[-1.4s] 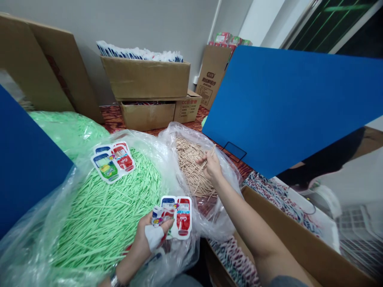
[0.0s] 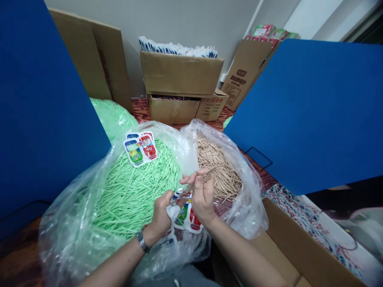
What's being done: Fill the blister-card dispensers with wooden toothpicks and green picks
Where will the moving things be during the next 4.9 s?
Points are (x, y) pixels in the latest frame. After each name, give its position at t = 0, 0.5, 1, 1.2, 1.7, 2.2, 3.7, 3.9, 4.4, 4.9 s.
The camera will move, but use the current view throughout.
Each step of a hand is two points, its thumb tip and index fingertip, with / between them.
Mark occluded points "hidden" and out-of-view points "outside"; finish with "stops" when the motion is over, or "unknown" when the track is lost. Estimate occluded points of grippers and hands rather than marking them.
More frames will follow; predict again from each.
printed soda-can pouch: (180, 195) (180, 196) (179, 196) (179, 196) (179, 195) (180, 196) (166, 185) (157, 184) (147, 174) (150, 173)
bunch of wooden toothpicks: (202, 179) (199, 186) (197, 183) (193, 183) (190, 181) (189, 186) hidden hidden hidden hidden
left hand: (181, 200)/(175, 206) (181, 201)/(174, 206) (182, 198)/(175, 205) (183, 199)/(177, 203) (186, 198)/(181, 199) (187, 199)/(184, 198) (165, 192)/(166, 195) (153, 188)/(150, 192) (146, 186)/(138, 191) (149, 186)/(140, 192)
right hand: (199, 177)/(197, 175) (196, 183)/(191, 183) (196, 179)/(189, 180) (192, 182)/(184, 180) (192, 181)/(185, 176) (196, 176)/(188, 176) (167, 185)/(176, 186) (163, 181)/(160, 178) (173, 208)/(171, 193) (173, 201)/(170, 198)

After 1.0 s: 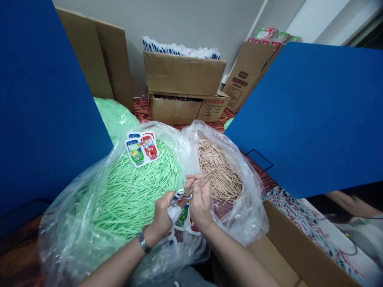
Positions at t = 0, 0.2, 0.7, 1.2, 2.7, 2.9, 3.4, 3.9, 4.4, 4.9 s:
printed soda-can pouch: (181, 198) (180, 197) (180, 196) (181, 197) (167, 186) (159, 185) (149, 175) (152, 174) (147, 173) (150, 178)
bunch of wooden toothpicks: (199, 184) (195, 184) (191, 182) (191, 187) hidden hidden hidden hidden hidden hidden
left hand: (183, 200)/(176, 206) (185, 201)/(178, 204) (187, 200)/(183, 201) (189, 201)/(185, 199) (167, 193)/(168, 196) (155, 189)/(151, 193) (147, 187)/(139, 191) (151, 186)/(141, 193) (147, 185)/(139, 191) (151, 190)/(141, 196)
right hand: (198, 181)/(191, 182) (194, 183)/(186, 181) (194, 182)/(186, 178) (198, 178)/(190, 178) (168, 187)/(177, 187) (165, 182)/(162, 179) (173, 209)/(171, 194) (173, 202)/(171, 199) (177, 187)/(174, 184) (177, 172)/(174, 173)

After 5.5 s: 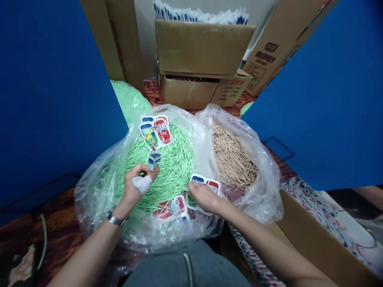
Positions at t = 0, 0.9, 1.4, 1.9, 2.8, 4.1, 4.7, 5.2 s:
printed soda-can pouch: (154, 159) (170, 167) (177, 171) (178, 168) (155, 133) (156, 139) stops
printed soda-can pouch: (205, 192) (205, 192) (205, 192) (205, 192) (205, 192) (203, 203) (199, 196) (202, 190)
bunch of green picks: (190, 194) (203, 170) (201, 154) hidden hidden hidden hidden hidden
left hand: (158, 171)/(149, 176) (169, 178)/(161, 183) (175, 183)/(170, 188) (176, 181)/(170, 185) (157, 134)/(152, 132) (202, 205)/(197, 204) (201, 195)/(196, 194) (203, 201)/(198, 201)
right hand: (189, 193)/(189, 192) (202, 166)/(197, 165) (195, 156)/(188, 158) (194, 156)/(191, 144) (201, 178)/(201, 173) (200, 189)/(201, 191) (230, 174)/(226, 176) (213, 183)/(208, 181)

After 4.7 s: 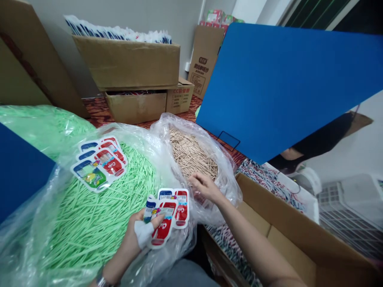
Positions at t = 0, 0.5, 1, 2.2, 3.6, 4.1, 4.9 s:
printed soda-can pouch: (160, 219) (160, 212) (156, 211) (157, 214) (159, 214) (176, 209) (169, 206)
bunch of wooden toothpicks: hidden hidden hidden hidden (209, 164) (189, 167) (189, 174)
left hand: (164, 215)/(162, 214) (167, 221)/(163, 223) (165, 219)/(161, 222) (168, 223)/(163, 226) (170, 223)/(165, 226) (184, 210)/(186, 200) (174, 205)/(176, 197)
right hand: (187, 181)/(186, 183) (172, 198)/(168, 196) (193, 173)/(199, 175) (201, 172)/(202, 172) (205, 156)/(203, 161) (186, 166)/(183, 168) (173, 191)/(167, 189)

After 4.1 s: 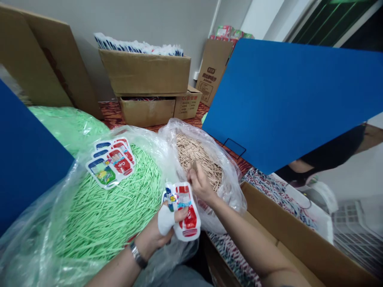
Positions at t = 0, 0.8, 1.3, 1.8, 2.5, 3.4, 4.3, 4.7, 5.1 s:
printed soda-can pouch: (181, 210) (174, 206) (163, 205) (165, 201) (161, 199) (121, 211) (129, 213) (134, 206) (133, 206)
bunch of wooden toothpicks: (194, 171) (194, 178) (194, 182) (187, 175) (167, 189) hidden hidden hidden hidden
left hand: (188, 212)/(191, 203) (178, 206)/(181, 199) (173, 210)/(170, 207) (169, 207)/(166, 208) (163, 203)/(163, 207) (129, 214)/(126, 207) (136, 216)/(132, 222) (140, 214)/(137, 212) (132, 210)/(126, 214)
right hand: (191, 169)/(189, 172) (179, 192)/(173, 191) (193, 176)/(190, 176) (181, 178)/(174, 181) (169, 192)/(163, 183) (157, 193)/(154, 193) (150, 200)/(138, 197) (148, 196)/(142, 183) (151, 197)/(142, 188)

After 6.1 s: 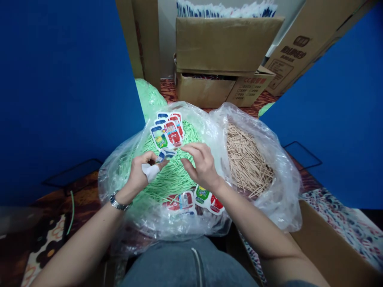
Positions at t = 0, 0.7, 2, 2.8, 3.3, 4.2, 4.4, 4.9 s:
printed soda-can pouch: (167, 155) (161, 155) (159, 156) (166, 153) (163, 148) (179, 164) (179, 161) (181, 158)
bunch of green picks: hidden hidden hidden (173, 181) (178, 172) (192, 148) hidden hidden
left hand: (166, 162)/(157, 166) (163, 163)/(151, 168) (161, 162)/(150, 168) (167, 156)/(161, 162) (167, 155)/(159, 162) (178, 170)/(174, 174) (177, 170)/(172, 174) (176, 168)/(166, 149)
right hand: (180, 163)/(176, 157) (158, 197)/(160, 197) (167, 182)/(169, 183) (175, 182)/(176, 188) (177, 177)/(176, 180) (186, 152)/(179, 145) (194, 153)/(190, 139) (196, 149)/(193, 151)

